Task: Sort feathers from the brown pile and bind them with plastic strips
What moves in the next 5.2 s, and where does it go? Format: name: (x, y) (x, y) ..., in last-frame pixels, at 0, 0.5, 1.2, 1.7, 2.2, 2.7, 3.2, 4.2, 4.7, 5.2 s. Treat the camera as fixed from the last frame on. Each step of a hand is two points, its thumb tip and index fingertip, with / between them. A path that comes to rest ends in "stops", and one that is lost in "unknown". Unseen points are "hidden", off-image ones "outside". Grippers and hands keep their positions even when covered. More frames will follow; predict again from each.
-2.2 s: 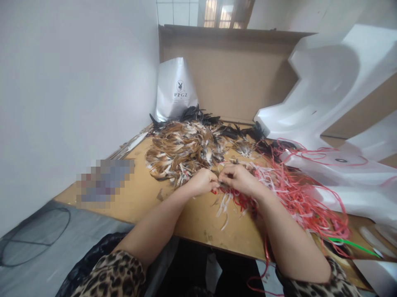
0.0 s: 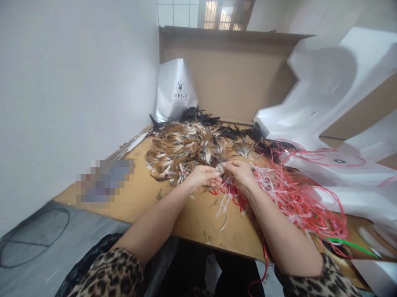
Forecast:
left hand: (221, 174)/(221, 176) (215, 166)/(215, 167) (218, 168)/(220, 167) (216, 165)/(214, 173) (219, 166)/(219, 171) (218, 170)/(218, 169) (218, 173)/(218, 172) (216, 170)/(215, 169) (219, 174)/(217, 170) (217, 171)/(218, 169)
right hand: (223, 164)/(225, 167) (228, 162)/(233, 166) (223, 167)/(227, 169) (223, 168)/(228, 172) (220, 169)/(224, 173) (220, 170)/(221, 173) (220, 169)/(220, 171) (221, 171)/(221, 172) (222, 169)/(217, 168) (220, 171)/(217, 173)

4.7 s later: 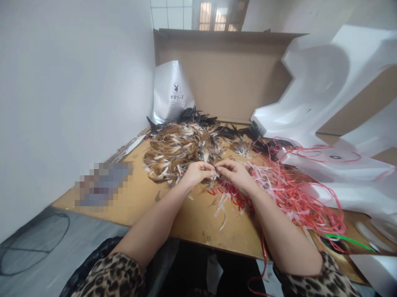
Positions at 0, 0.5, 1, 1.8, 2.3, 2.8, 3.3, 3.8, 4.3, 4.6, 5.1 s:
right hand: (219, 169)/(214, 167) (217, 171)/(214, 173) (217, 170)/(216, 170) (223, 163)/(224, 162) (223, 164)/(221, 163) (218, 165)/(220, 167) stops

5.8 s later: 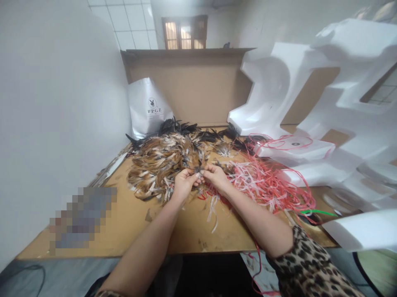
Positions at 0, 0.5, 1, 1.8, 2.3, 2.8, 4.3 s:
small bunch of brown and white feathers: (200, 169) (197, 170) (197, 170) (190, 159) (190, 159) (189, 158) (184, 161)
left hand: (200, 174)/(196, 175) (197, 174)/(195, 175) (199, 173)/(195, 173) (197, 172)/(195, 167) (196, 171)/(194, 167) (189, 168)/(188, 164) (183, 165)/(183, 162)
right hand: (200, 172)/(203, 174) (199, 176)/(200, 175) (198, 175)/(200, 174) (228, 146)/(229, 146) unknown

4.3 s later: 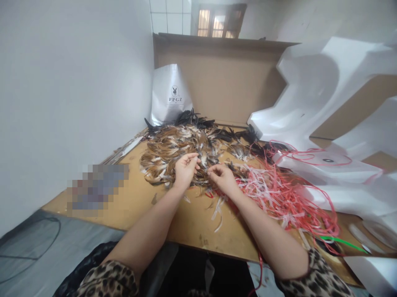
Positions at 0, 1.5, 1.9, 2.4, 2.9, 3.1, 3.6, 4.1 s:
small bunch of brown and white feathers: (200, 153) (211, 163) (211, 164) (211, 164) (209, 160) (209, 159) (208, 157) (211, 162)
left hand: (197, 158)/(198, 155) (211, 170)/(208, 167) (212, 171)/(210, 169) (215, 174)/(211, 172) (207, 166)/(207, 166) (205, 164)/(205, 164) (206, 163)/(205, 164) (210, 168)/(209, 169)
right hand: (209, 173)/(208, 173) (215, 168)/(218, 171) (215, 167)/(217, 172) (213, 168)/(215, 171) (210, 175)/(208, 171) (209, 177)/(209, 177) (208, 186)/(212, 189) (217, 166)/(221, 171)

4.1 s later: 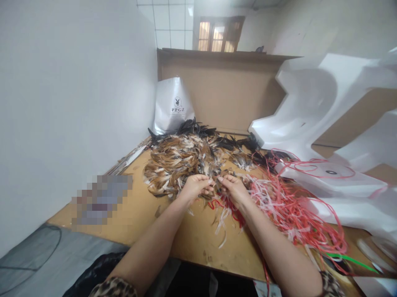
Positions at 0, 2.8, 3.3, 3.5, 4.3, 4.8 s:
small bunch of brown and white feathers: (214, 175) (210, 173) (210, 172) (208, 169) stops
left hand: (213, 181)/(212, 182) (211, 181)/(210, 182) (209, 179)/(208, 179) (207, 176)/(206, 176) (203, 173)/(202, 173) (203, 175)/(203, 175)

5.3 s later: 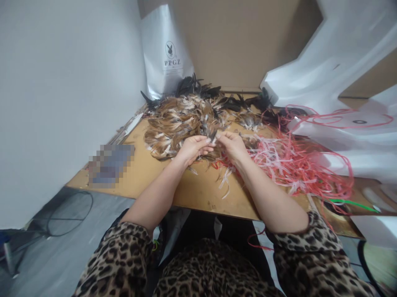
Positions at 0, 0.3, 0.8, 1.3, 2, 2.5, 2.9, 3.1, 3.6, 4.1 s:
left hand: (210, 141)/(211, 141) (213, 143)/(214, 144) (211, 141)/(212, 142) (213, 143)/(213, 144) (206, 136)/(206, 137) (205, 136)/(204, 136) (204, 135)/(204, 136) (204, 136)/(204, 137) (211, 142)/(211, 143) (212, 144)/(211, 145)
right hand: (218, 135)/(218, 140) (217, 135)/(218, 140) (214, 138)/(215, 141) (214, 138)/(216, 140) (221, 144)/(219, 144) (214, 153)/(212, 151) (218, 140)/(220, 142) (218, 141)/(220, 141) (217, 141)/(217, 140) (214, 142)/(215, 141)

